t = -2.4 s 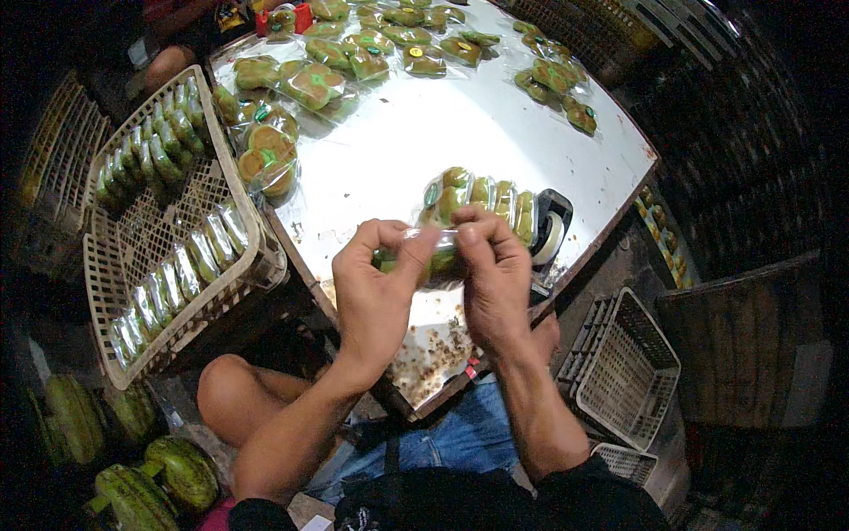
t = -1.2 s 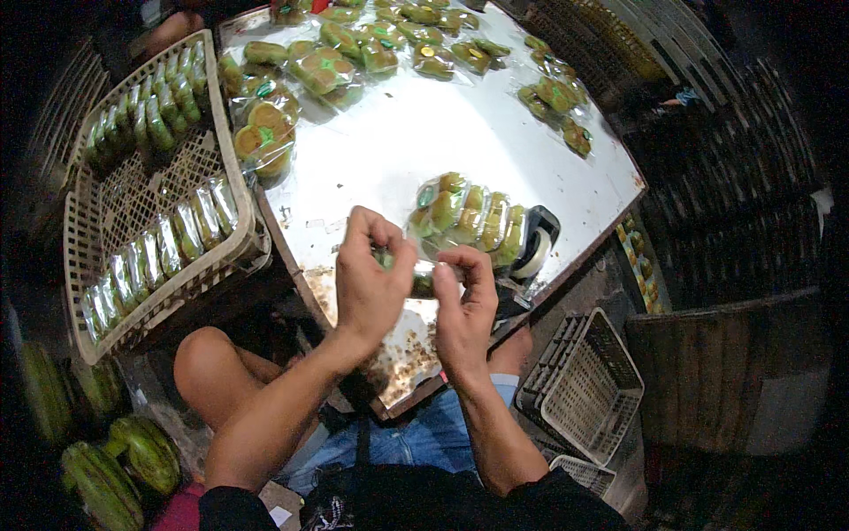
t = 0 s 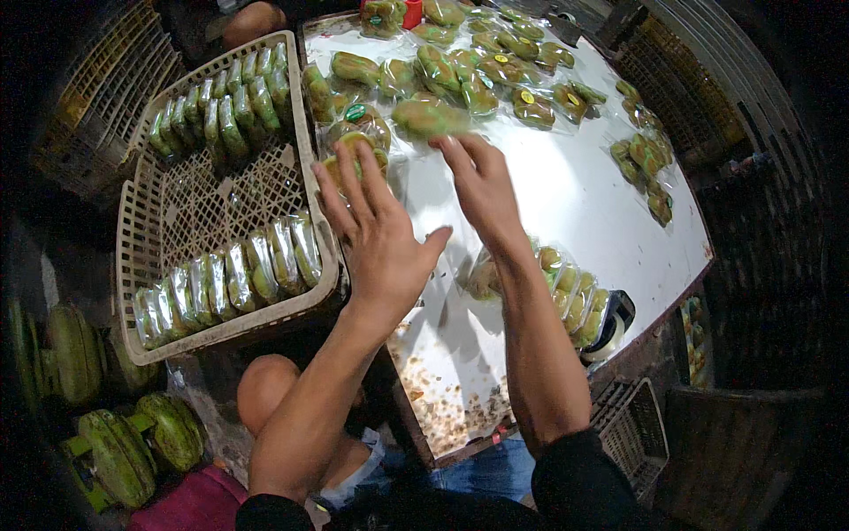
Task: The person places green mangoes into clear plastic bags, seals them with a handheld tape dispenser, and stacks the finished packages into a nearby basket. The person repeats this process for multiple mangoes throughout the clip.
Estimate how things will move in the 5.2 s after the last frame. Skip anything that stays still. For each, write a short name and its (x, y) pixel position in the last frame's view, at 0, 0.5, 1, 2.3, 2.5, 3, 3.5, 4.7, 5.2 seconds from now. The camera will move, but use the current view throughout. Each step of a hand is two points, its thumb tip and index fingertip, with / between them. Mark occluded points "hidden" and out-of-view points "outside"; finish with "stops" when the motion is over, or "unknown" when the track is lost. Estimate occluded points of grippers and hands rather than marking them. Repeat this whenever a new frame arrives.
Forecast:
clear bag of green produce: (356, 157) (480, 359) (514, 456) (517, 391) (507, 393) (505, 389) (497, 367) hidden hidden
clear bag of green produce: hidden (355, 183) (355, 183) (355, 183) (355, 183) (355, 183) (355, 183) (339, 153) (462, 290)
left hand: (439, 224)/(375, 154) (459, 263)/(463, 260) (501, 363)/(478, 345) (523, 407)/(508, 391) (524, 385)/(496, 385) (508, 349)/(487, 344) (498, 330)/(478, 330) (317, 159)/(308, 157) (427, 240)/(435, 211)
right hand: (447, 150)/(440, 150) (522, 352)/(526, 322) (599, 410)/(588, 402) (535, 394)/(545, 393) (564, 376)/(571, 369) (610, 345)/(591, 353) (517, 381)/(514, 372) (366, 165)/(393, 168) (551, 282)/(557, 233)

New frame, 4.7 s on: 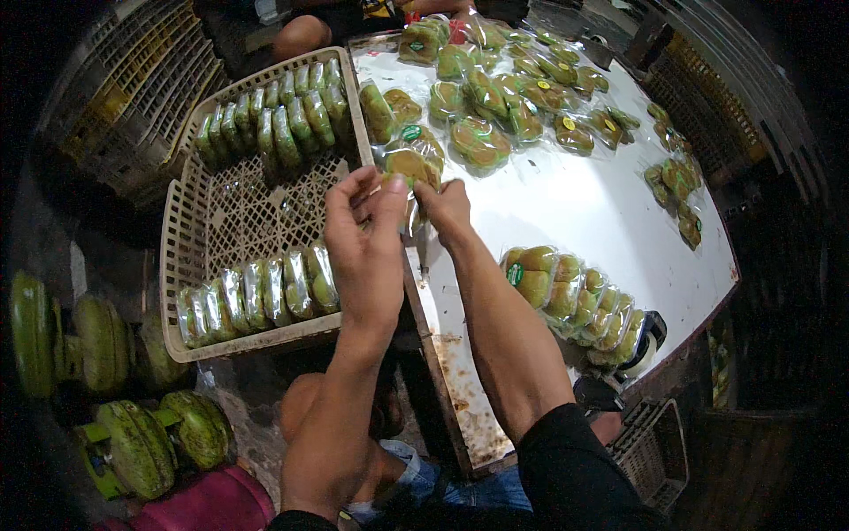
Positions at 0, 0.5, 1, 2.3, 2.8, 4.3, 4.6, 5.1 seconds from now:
clear bag of green produce: (409, 173) (532, 303) (544, 400) (548, 395) (525, 436) (527, 413) (534, 392) (544, 385)
left hand: (399, 177)/(381, 174) (500, 258)/(500, 232) (559, 375)/(551, 356) (501, 330)/(482, 329) (490, 325)/(491, 327) (551, 399)/(540, 363) (543, 365)/(519, 370) (542, 345)/(517, 346)
right hand: (421, 184)/(445, 188) (602, 299)/(605, 255) (568, 376)/(568, 372) (589, 372)/(602, 375) (615, 392)/(612, 386) (552, 397)/(565, 386) (567, 378)/(575, 381) (632, 374)/(619, 377)

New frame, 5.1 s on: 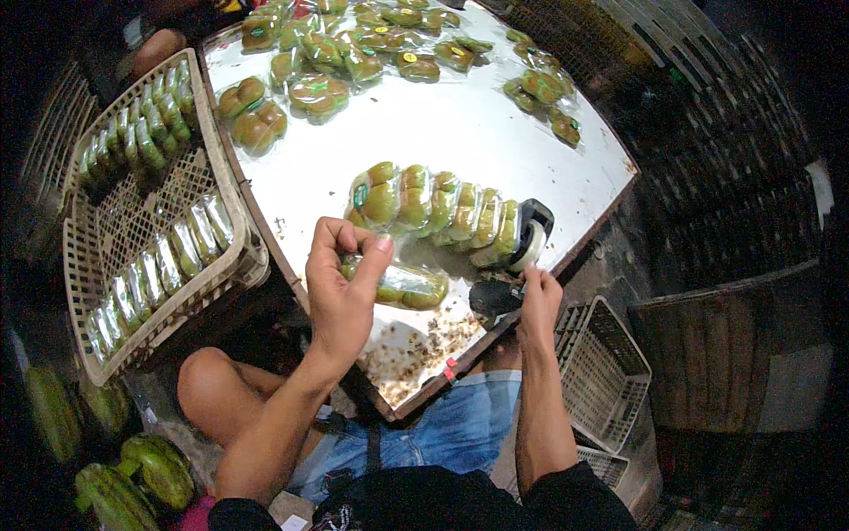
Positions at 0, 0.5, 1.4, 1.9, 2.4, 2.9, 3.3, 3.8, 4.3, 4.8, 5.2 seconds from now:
clear bag of green produce: (414, 196) (414, 196) (406, 188) (162, 94) (175, 204) (168, 200) stops
clear bag of green produce: (375, 194) (375, 194) (378, 184) (130, 117) (157, 215) stops
clear bag of green produce: (401, 283) (407, 274) (357, 176) (105, 129) (150, 227) (154, 232) (137, 221) stops
clear bag of green produce: (259, 126) (259, 126) (259, 126) (259, 126) (259, 126) (251, 127) (289, 146) (419, 222) (432, 290) (389, 290) (381, 334)
clear bag of green produce: (443, 203) (443, 203) (433, 191) (194, 69) (192, 191) (185, 186) stops
clear bag of green produce: (466, 212) (466, 212) (454, 195) (228, 44) (207, 180) (202, 174) stops
left hand: (385, 242)/(358, 250) (394, 241)/(375, 247) (400, 203)/(332, 168) (154, 110)/(146, 113) (137, 214)/(148, 219) (139, 233)/(143, 224) (194, 187)/(173, 123) (378, 161)/(374, 165) (411, 284)/(383, 287) (350, 255)/(337, 268) (378, 330)/(302, 289)
right hand: (531, 270)/(521, 279) (430, 305)/(430, 301) (437, 201)/(466, 189) (207, 75)/(262, 17) (149, 177)/(172, 153) (225, 115)/(238, 93) (296, 162)/(301, 141) (427, 242)/(482, 200) (490, 297)/(497, 288) (478, 270)/(463, 266) (479, 289)/(462, 283)

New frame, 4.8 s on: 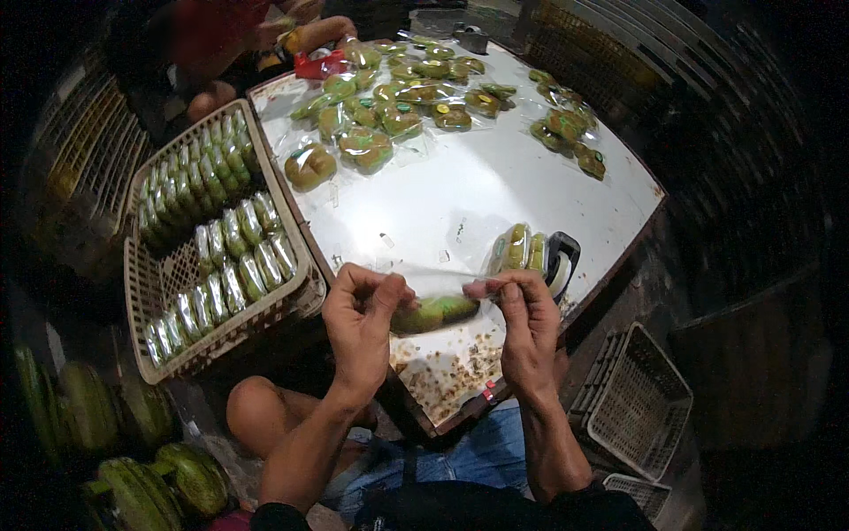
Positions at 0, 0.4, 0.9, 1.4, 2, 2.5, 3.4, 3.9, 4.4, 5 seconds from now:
clear bag of green produce: (432, 311) (426, 343) (421, 343) (430, 346) (428, 325) (457, 308) (456, 260) (491, 241) stops
clear bag of green produce: (310, 166) (310, 166) (310, 166) (310, 166) (310, 166) (310, 166) (310, 166) (310, 166) (311, 166) (422, 282)
left hand: (400, 278)/(389, 290) (421, 328)/(364, 297) (420, 308)/(417, 302) (428, 297)/(383, 252) (414, 289)/(398, 300) (444, 276)/(422, 277) (452, 249)/(449, 235) (441, 196)/(444, 207) (289, 191)/(279, 188) (384, 232)/(400, 240)
right hand: (504, 289)/(492, 286) (503, 302)/(490, 299) (429, 339)/(432, 296) (454, 331)/(446, 309) (473, 295)/(481, 275) (565, 289)/(560, 305) (498, 274)/(499, 260) (452, 194)/(452, 187) (328, 172)/(343, 180) (441, 275)/(464, 244)

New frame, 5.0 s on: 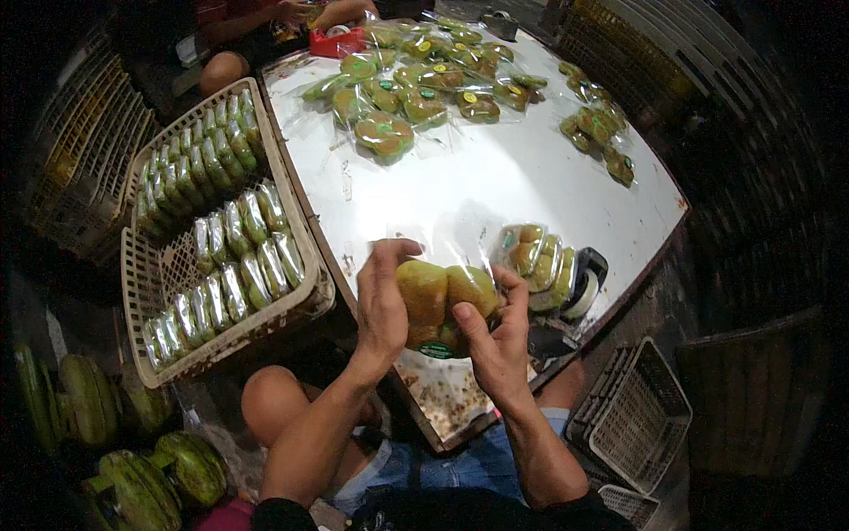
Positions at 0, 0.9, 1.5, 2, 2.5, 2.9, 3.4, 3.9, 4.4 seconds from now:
clear bag of green produce: (444, 305) (469, 399) (463, 363) (458, 368) (453, 336) (461, 335) (469, 338) (480, 247) (496, 235)
left hand: (405, 249)/(421, 253) (442, 303)/(438, 315) (455, 325)/(458, 322) (466, 333)/(426, 275) (440, 305)/(413, 296) (456, 297)/(436, 291) (473, 308)/(457, 297) (481, 259)/(462, 230) (414, 199)/(393, 198)
right hand: (466, 298)/(492, 262) (554, 344)/(545, 333) (463, 355)/(481, 312) (475, 343)/(475, 322) (535, 315)/(553, 295) (579, 316)/(568, 327) (484, 349)/(489, 335) (521, 288)/(526, 273) (398, 148)/(406, 132)

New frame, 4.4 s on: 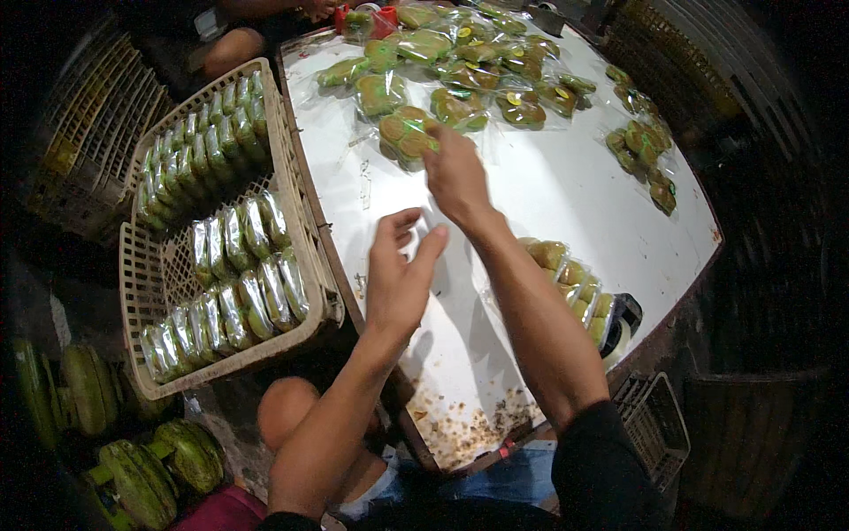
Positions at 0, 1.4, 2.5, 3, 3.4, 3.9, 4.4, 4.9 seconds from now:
clear bag of green produce: (409, 135) (478, 461) (452, 454) (472, 419) (500, 407) (477, 406) (501, 409) (519, 250)
left hand: (443, 229)/(418, 219) (430, 390)/(449, 389) (463, 416)/(426, 344) (463, 379)/(433, 388) (502, 366)/(474, 371) (498, 381)/(474, 385) (525, 385)/(503, 387) (542, 265)/(501, 223)
right hand: (428, 154)/(438, 134) (566, 441)/(550, 432) (477, 426)/(479, 414) (556, 400)/(570, 374) (606, 377)/(590, 382) (511, 395)/(518, 378) (516, 388)/(527, 358) (582, 318)/(612, 311)

